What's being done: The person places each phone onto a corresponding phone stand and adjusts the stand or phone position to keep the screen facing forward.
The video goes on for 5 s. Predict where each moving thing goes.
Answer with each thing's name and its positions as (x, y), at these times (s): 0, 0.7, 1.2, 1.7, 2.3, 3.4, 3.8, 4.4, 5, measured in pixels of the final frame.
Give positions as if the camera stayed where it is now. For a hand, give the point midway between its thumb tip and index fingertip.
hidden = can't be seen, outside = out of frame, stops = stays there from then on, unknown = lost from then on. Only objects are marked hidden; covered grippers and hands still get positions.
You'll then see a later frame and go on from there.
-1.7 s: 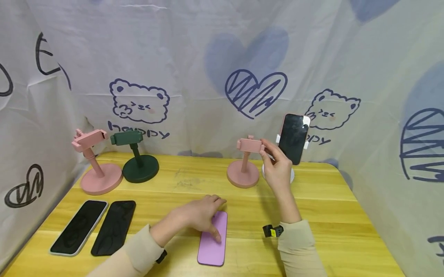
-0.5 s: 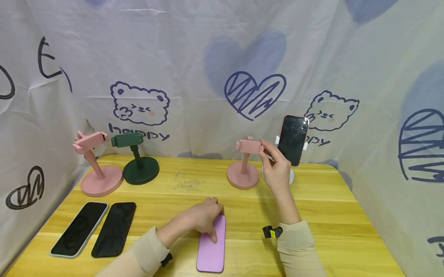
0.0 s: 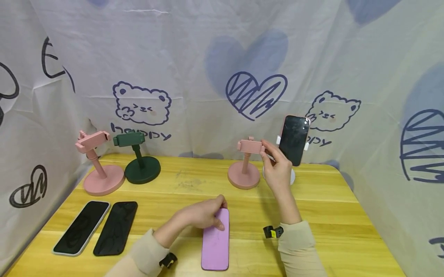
phone with purple case: (216, 240) (227, 209) (224, 177) (217, 167) (219, 161) (218, 158) (217, 159) (223, 169) (223, 165)
left hand: (224, 214) (222, 185) (210, 161) (200, 156) (198, 150) (202, 154) (202, 155) (209, 161) (211, 159)
right hand: (258, 146) (260, 144) (254, 146) (229, 166) (233, 164) (228, 166) (225, 165) (230, 165) (231, 166)

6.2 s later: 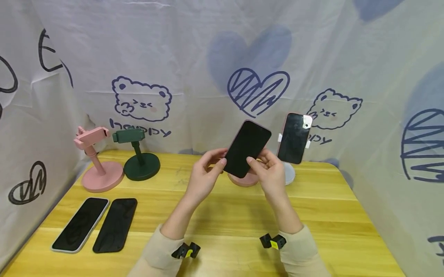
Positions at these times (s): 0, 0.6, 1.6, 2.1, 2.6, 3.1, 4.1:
phone with purple case: (247, 149) (265, 125) (262, 119) (263, 120) (263, 121) (261, 123) (256, 125)
left hand: (225, 154) (236, 140) (240, 140) stops
right hand: (247, 155) (264, 133) (262, 125) (263, 126) (263, 128) (263, 132) (266, 116)

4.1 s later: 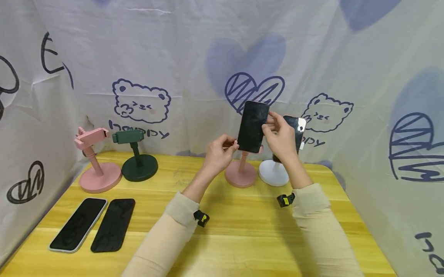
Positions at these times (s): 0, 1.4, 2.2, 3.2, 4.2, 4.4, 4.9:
phone with purple case: (253, 127) (251, 130) (251, 134) (250, 138) stops
right hand: (262, 119) (261, 113) (261, 118) (259, 123) (258, 126) (260, 126) (260, 141)

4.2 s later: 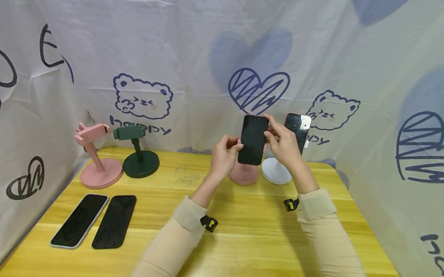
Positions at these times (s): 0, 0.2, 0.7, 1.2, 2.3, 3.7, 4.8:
dark green phone stand: (138, 152) (138, 152) (138, 152) hidden (138, 150) (185, 155) (213, 159)
left hand: (238, 142) (239, 141) (238, 140) (212, 141) (137, 138) (181, 140) (211, 146)
right hand: (262, 124) (264, 124) (263, 139) (262, 144) (262, 145) (262, 145) (247, 141)

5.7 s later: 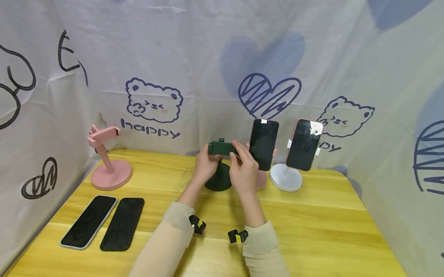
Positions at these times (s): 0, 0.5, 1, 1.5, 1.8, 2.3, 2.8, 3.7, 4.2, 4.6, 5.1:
phone with black case: (123, 224) (123, 224) (123, 224) (123, 224) (123, 224) (123, 224) (123, 224) (130, 226) (128, 226) (133, 226) (155, 208)
left hand: (218, 149) (207, 138) (212, 142) (212, 142) (212, 144) (196, 156) (161, 170) (145, 204) (145, 205) (149, 204) (164, 189)

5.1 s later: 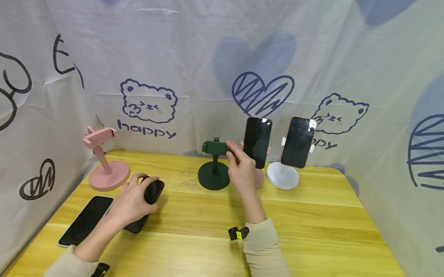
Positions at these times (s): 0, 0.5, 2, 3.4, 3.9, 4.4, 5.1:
phone with black case: (144, 205) (164, 178) (199, 151) (203, 155) (202, 149) (219, 140) (234, 135)
left hand: (160, 188) (182, 172) (214, 153) (210, 158) (207, 153) (197, 138) (206, 144)
right hand: (225, 146) (225, 146) (224, 148) (234, 146) (226, 153) (234, 147) (246, 143)

